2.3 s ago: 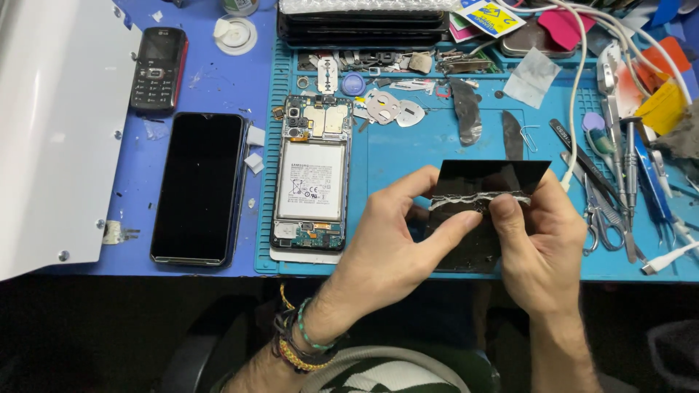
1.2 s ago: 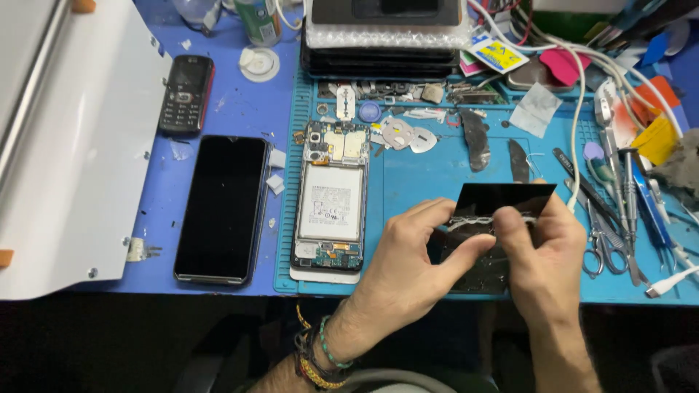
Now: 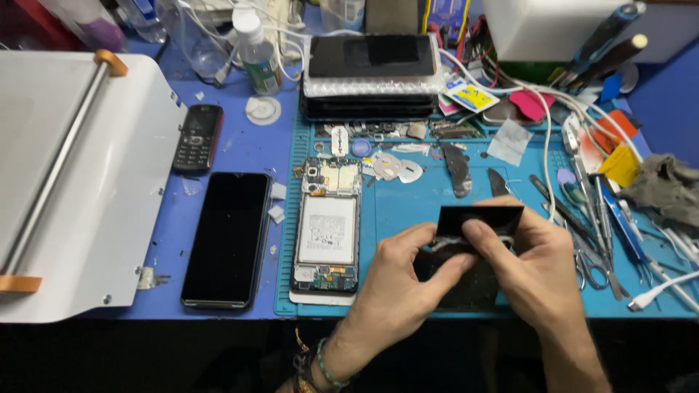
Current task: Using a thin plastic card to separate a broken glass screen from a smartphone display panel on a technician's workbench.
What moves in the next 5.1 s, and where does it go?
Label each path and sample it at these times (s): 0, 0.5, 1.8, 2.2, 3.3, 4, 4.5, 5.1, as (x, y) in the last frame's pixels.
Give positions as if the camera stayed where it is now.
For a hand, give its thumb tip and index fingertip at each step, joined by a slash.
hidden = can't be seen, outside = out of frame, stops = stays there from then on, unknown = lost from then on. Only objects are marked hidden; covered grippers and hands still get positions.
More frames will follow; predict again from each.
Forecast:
left hand: (465, 263)/(455, 255) (463, 263)/(456, 246) (461, 261)/(443, 259) (461, 264)/(455, 249) (460, 264)/(451, 252) (461, 262)/(441, 262) (459, 262)/(446, 255) (463, 263)/(459, 243)
right hand: (472, 232)/(468, 220) (494, 240)/(479, 221) (478, 238)/(477, 219) (494, 239)/(484, 220) (497, 235)/(493, 234) (490, 229)/(490, 226) (493, 228)/(499, 235) (491, 229)/(479, 230)

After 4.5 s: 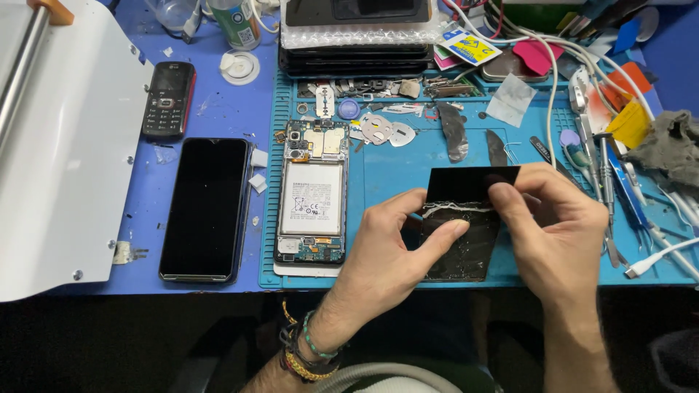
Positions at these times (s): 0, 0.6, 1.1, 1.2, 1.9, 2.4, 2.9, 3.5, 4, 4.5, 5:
left hand: (459, 229)/(445, 223) (463, 230)/(460, 209) (463, 228)/(456, 217) (463, 228)/(455, 217) (466, 228)/(456, 219) (462, 226)/(443, 224) (463, 227)/(446, 223) (462, 230)/(450, 223) (463, 230)/(453, 220) (461, 228)/(445, 227) (459, 228)/(440, 226)
right hand: (496, 194)/(502, 201) (493, 195)/(481, 196) (499, 189)/(495, 196) (498, 197)/(490, 192) (506, 213)/(499, 195) (504, 211)/(506, 197) (508, 210)/(508, 194) (507, 219)/(507, 201) (508, 219)/(512, 198) (499, 209)/(502, 202) (497, 205)/(500, 201)

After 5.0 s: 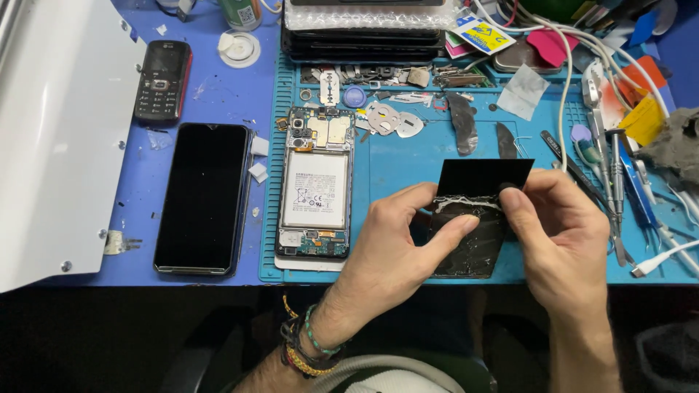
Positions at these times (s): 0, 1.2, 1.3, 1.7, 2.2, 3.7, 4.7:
right hand: (505, 200)/(507, 196) (508, 213)/(505, 205) (509, 222)/(511, 212) (509, 205)/(505, 200) (512, 201)/(512, 199) (530, 208)/(520, 193) (504, 228)/(508, 213)

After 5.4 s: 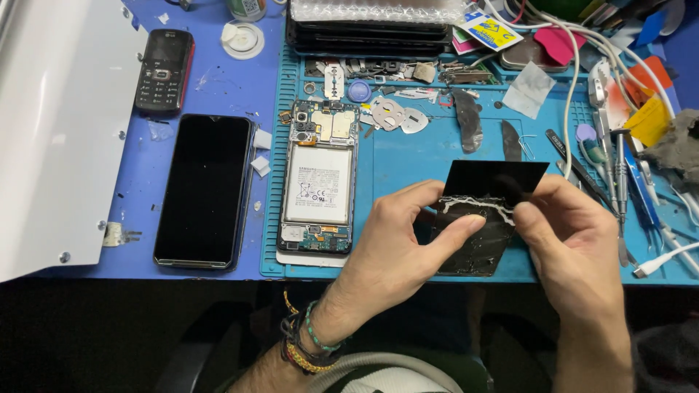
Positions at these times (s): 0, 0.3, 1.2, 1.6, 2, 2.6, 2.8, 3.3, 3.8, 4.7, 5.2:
left hand: (474, 225)/(458, 218) (471, 224)/(458, 215) (474, 225)/(458, 218) (471, 225)/(452, 224) (470, 224)/(459, 211) (468, 225)/(461, 206) (469, 224)/(451, 220) (469, 226)/(460, 214) (470, 224)/(456, 219) (467, 222)/(450, 223) (460, 211)/(454, 221)
right hand: (516, 213)/(514, 198) (502, 212)/(497, 192) (520, 210)/(509, 186) (500, 219)/(499, 191) (497, 202)/(494, 183) (495, 193)/(492, 179) (493, 217)/(496, 189) (488, 207)/(488, 189) (488, 197)/(485, 183) (486, 219)/(487, 190) (489, 214)/(491, 189)

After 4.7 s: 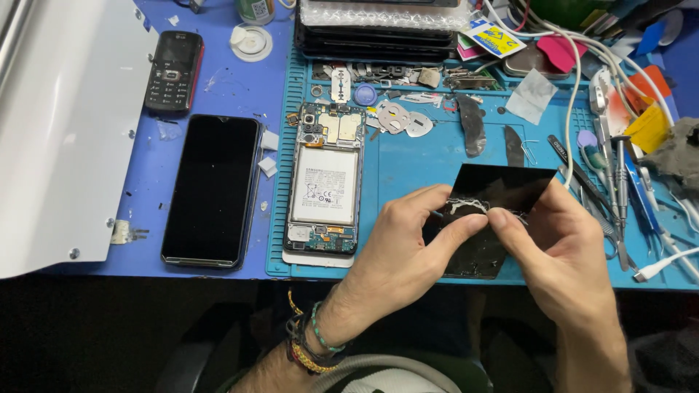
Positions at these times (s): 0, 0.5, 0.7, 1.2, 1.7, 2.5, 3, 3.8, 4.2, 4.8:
right hand: (494, 222)/(495, 193) (497, 217)/(499, 193) (496, 228)/(499, 190) (498, 218)/(498, 200) (502, 208)/(499, 202) (495, 224)/(498, 193) (491, 224)/(492, 187) (512, 200)/(501, 180) (488, 223)/(492, 185) (484, 223)/(490, 189)

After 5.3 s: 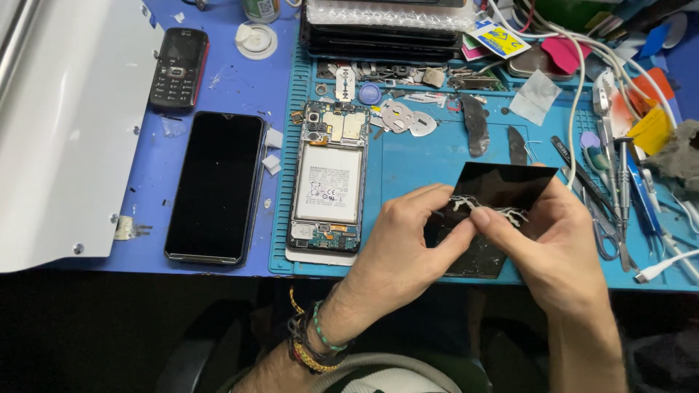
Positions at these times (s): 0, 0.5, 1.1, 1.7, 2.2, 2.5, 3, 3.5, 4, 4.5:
left hand: (468, 227)/(461, 218) (470, 226)/(452, 225) (488, 215)/(473, 221) (486, 210)/(482, 202) (490, 194)/(463, 208) (480, 212)/(472, 210) (482, 208)/(470, 206) (479, 198)/(468, 205) (477, 192)/(465, 201) (482, 208)/(479, 195)
right hand: (481, 222)/(489, 181) (480, 212)/(490, 180) (512, 202)/(504, 190) (505, 205)/(499, 195) (505, 204)/(500, 194) (505, 206)/(500, 195) (504, 204)/(498, 194) (501, 203)/(495, 193) (494, 204)/(482, 196) (499, 203)/(487, 195)

